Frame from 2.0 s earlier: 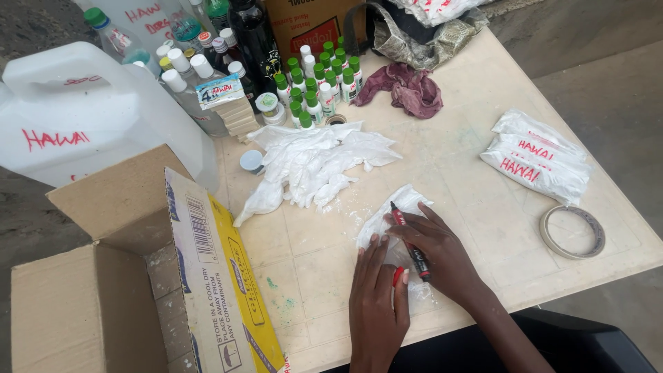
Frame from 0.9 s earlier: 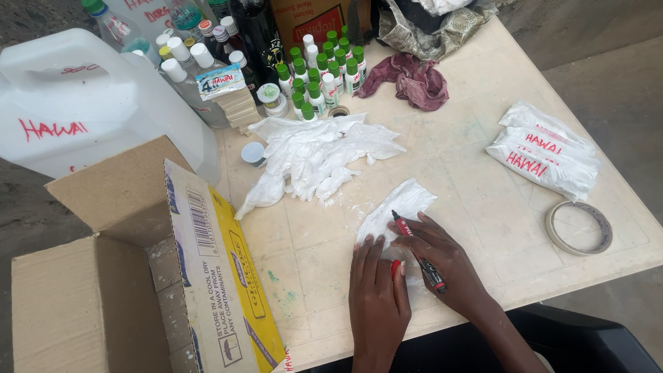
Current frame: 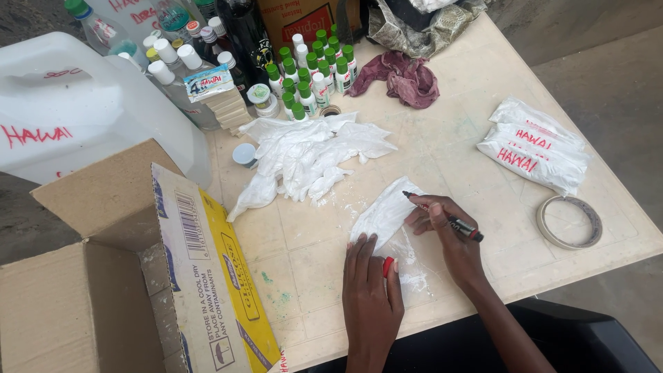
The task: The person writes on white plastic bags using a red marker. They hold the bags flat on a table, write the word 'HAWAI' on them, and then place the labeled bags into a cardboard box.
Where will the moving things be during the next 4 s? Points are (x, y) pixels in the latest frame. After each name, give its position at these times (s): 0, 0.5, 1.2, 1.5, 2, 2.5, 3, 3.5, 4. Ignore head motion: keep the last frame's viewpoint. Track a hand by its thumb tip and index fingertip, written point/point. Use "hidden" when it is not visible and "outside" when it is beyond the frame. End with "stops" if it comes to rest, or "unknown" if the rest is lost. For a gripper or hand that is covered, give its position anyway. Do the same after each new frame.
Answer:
red marker pen: (443, 217) (434, 223) (424, 236) (418, 236) (415, 236) (409, 236) (419, 238) (408, 237) (420, 236)
left hand: (392, 263)/(389, 261) (390, 263)/(388, 261) (386, 262)/(380, 251) stops
right hand: (433, 205)/(411, 201) (406, 223)/(406, 212) (398, 238)/(401, 231) (394, 237)/(394, 230) (391, 239)/(390, 231) (389, 239)/(387, 231) (395, 239)/(394, 235) (388, 240)/(386, 230) (396, 237)/(396, 230)

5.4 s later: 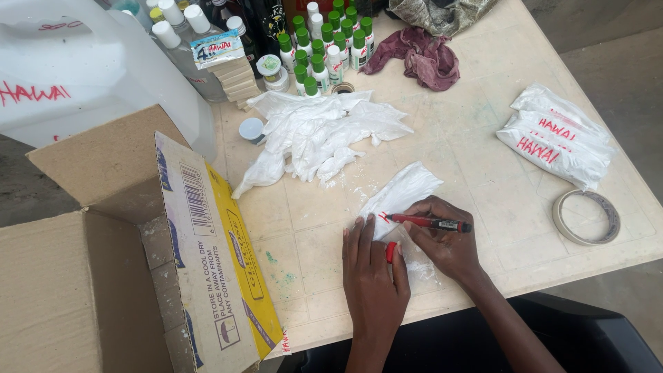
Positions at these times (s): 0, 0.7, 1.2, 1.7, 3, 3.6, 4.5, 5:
red marker pen: (429, 222) (437, 218) (428, 217) (434, 218) (445, 213) (436, 215) (433, 215) (443, 213)
right hand: (405, 222)/(406, 216) (413, 216)/(412, 209) (405, 218)/(405, 208) (411, 217)/(411, 211) (418, 210)/(422, 204) (414, 215)/(414, 208) (409, 213)/(411, 204) (417, 211)/(419, 206)

